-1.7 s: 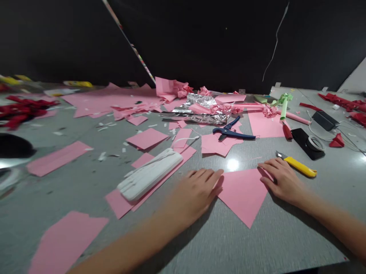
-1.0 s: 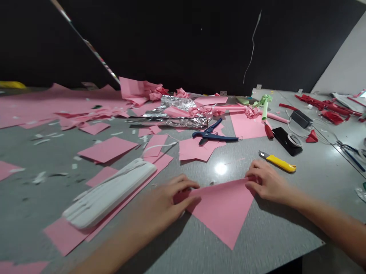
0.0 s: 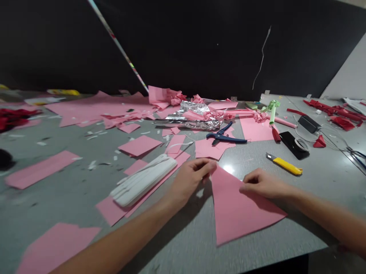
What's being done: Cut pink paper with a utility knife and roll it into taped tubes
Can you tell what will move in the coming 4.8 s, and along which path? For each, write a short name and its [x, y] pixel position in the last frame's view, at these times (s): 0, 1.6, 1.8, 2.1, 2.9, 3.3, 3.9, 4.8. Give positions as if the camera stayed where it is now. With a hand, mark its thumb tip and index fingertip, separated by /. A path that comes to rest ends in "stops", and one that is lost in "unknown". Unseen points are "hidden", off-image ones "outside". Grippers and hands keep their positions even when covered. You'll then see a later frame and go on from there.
creased square pink paper sheet: [238, 209] [236, 196] [230, 190] [231, 183] [225, 205] [219, 215] [238, 195] [231, 167]
left hand: [217, 162]/[213, 171] [218, 186]/[204, 194] [211, 180]/[207, 182] [211, 174]/[205, 175] [206, 180]/[202, 183] [205, 187]/[199, 186] [221, 188]/[212, 176] [215, 170]/[214, 167]
right hand: [237, 190]/[247, 197] [250, 164]/[248, 161] [252, 161]/[251, 161] [257, 158]/[257, 157] [247, 193]/[243, 187] [246, 187]/[241, 189] [252, 167]/[248, 149] [249, 168]/[249, 167]

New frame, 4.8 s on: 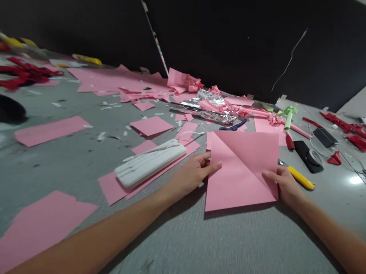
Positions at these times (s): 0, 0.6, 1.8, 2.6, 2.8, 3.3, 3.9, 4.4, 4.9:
creased square pink paper sheet: [242, 167] [239, 184] [256, 226] [254, 230] [253, 231] [253, 233] [253, 233] [253, 231] [249, 227]
left hand: [228, 167]/[224, 163] [216, 160]/[222, 157] [246, 198]/[241, 208] [243, 199]/[230, 216] [243, 198]/[231, 215] [243, 198]/[235, 213] [244, 198]/[231, 213] [244, 195]/[231, 212] [239, 189]/[223, 212]
right hand: [261, 172]/[259, 171] [271, 168]/[269, 185] [257, 190]/[254, 192] [249, 202]/[243, 206] [249, 202]/[243, 206] [249, 202]/[247, 207] [249, 202]/[246, 207] [248, 201]/[245, 206] [259, 183]/[269, 205]

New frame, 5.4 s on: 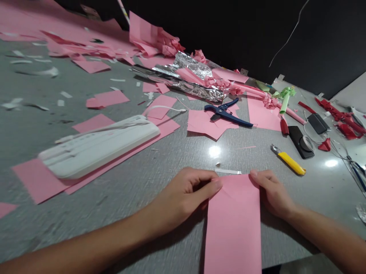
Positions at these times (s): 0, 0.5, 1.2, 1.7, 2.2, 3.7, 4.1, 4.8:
creased square pink paper sheet: [233, 225] [233, 219] [231, 215] [235, 211] [231, 206] [245, 186] [250, 175] [250, 181]
left hand: [228, 181]/[207, 205] [221, 170]/[206, 196] [216, 163]/[201, 188] [215, 159]/[203, 184] [208, 153]/[197, 179] [182, 233]/[226, 229] [209, 208]/[236, 205] [214, 236]/[238, 222]
right hand: [250, 170]/[256, 195] [247, 176]/[257, 200] [245, 177]/[254, 201] [245, 184]/[251, 205] [245, 179]/[254, 203] unknown

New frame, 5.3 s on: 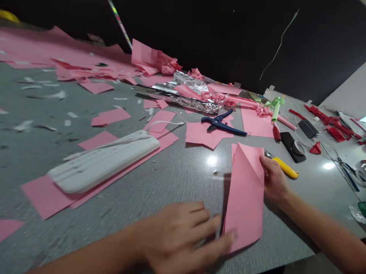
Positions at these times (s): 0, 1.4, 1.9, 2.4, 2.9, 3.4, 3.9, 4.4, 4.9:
creased square pink paper sheet: [245, 195] [231, 224] [227, 223] [227, 216] [224, 226] [224, 222] [224, 217] [221, 208] [220, 198]
left hand: [218, 258]/[235, 230] [227, 176]/[220, 198] [223, 172]/[217, 191] [223, 162]/[211, 181] [224, 170]/[213, 187] [219, 168]/[209, 185] [214, 164]/[205, 182] [206, 160]/[202, 177] [198, 155]/[196, 170]
right hand: [259, 156]/[261, 167] [238, 186]/[237, 197] [241, 177]/[243, 195] [245, 160]/[246, 178] [247, 166]/[245, 186] [244, 171]/[247, 190] [240, 180]/[241, 198] [237, 185]/[243, 201] [235, 190]/[240, 203]

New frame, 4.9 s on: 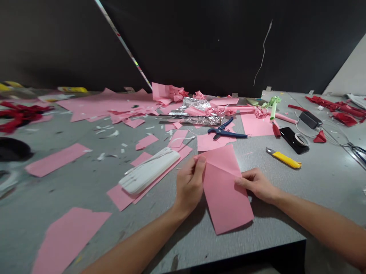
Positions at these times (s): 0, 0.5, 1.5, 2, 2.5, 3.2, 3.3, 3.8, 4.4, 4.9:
creased square pink paper sheet: [225, 187] [221, 181] [212, 170] [219, 163] [226, 168] [238, 203] [234, 209] [236, 206] [230, 183] [230, 167]
left hand: [204, 157]/[206, 169] [198, 152]/[196, 169] unknown
right hand: [233, 178]/[244, 192] [232, 179]/[247, 191] [231, 178]/[240, 189] [238, 172]/[244, 181] [251, 153]/[248, 170] [242, 165]/[247, 173] [241, 164]/[247, 172] [241, 163]/[248, 174] [238, 170]/[248, 179] [240, 164]/[245, 174]

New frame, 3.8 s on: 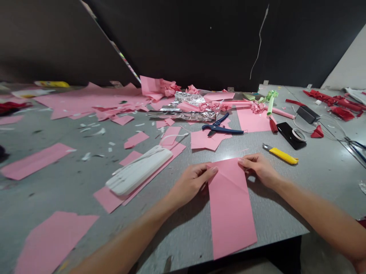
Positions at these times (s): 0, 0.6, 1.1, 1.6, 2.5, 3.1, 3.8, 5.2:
creased square pink paper sheet: [231, 205] [225, 182] [225, 165] [221, 156] [215, 144] [223, 155] [239, 156] [228, 163]
left hand: [221, 168]/[209, 183] [208, 156]/[202, 171] [216, 163]/[208, 176] [214, 161]/[206, 177] [215, 161]/[208, 178] [220, 181]/[222, 178] [234, 184]/[228, 152] [215, 160]/[213, 161]
right hand: [236, 161]/[244, 171] [233, 168]/[244, 177] [235, 162]/[241, 172] [234, 163]/[242, 173] [232, 164]/[237, 171] [225, 205]/[218, 164] [229, 178]/[229, 186] [241, 158]/[241, 156]

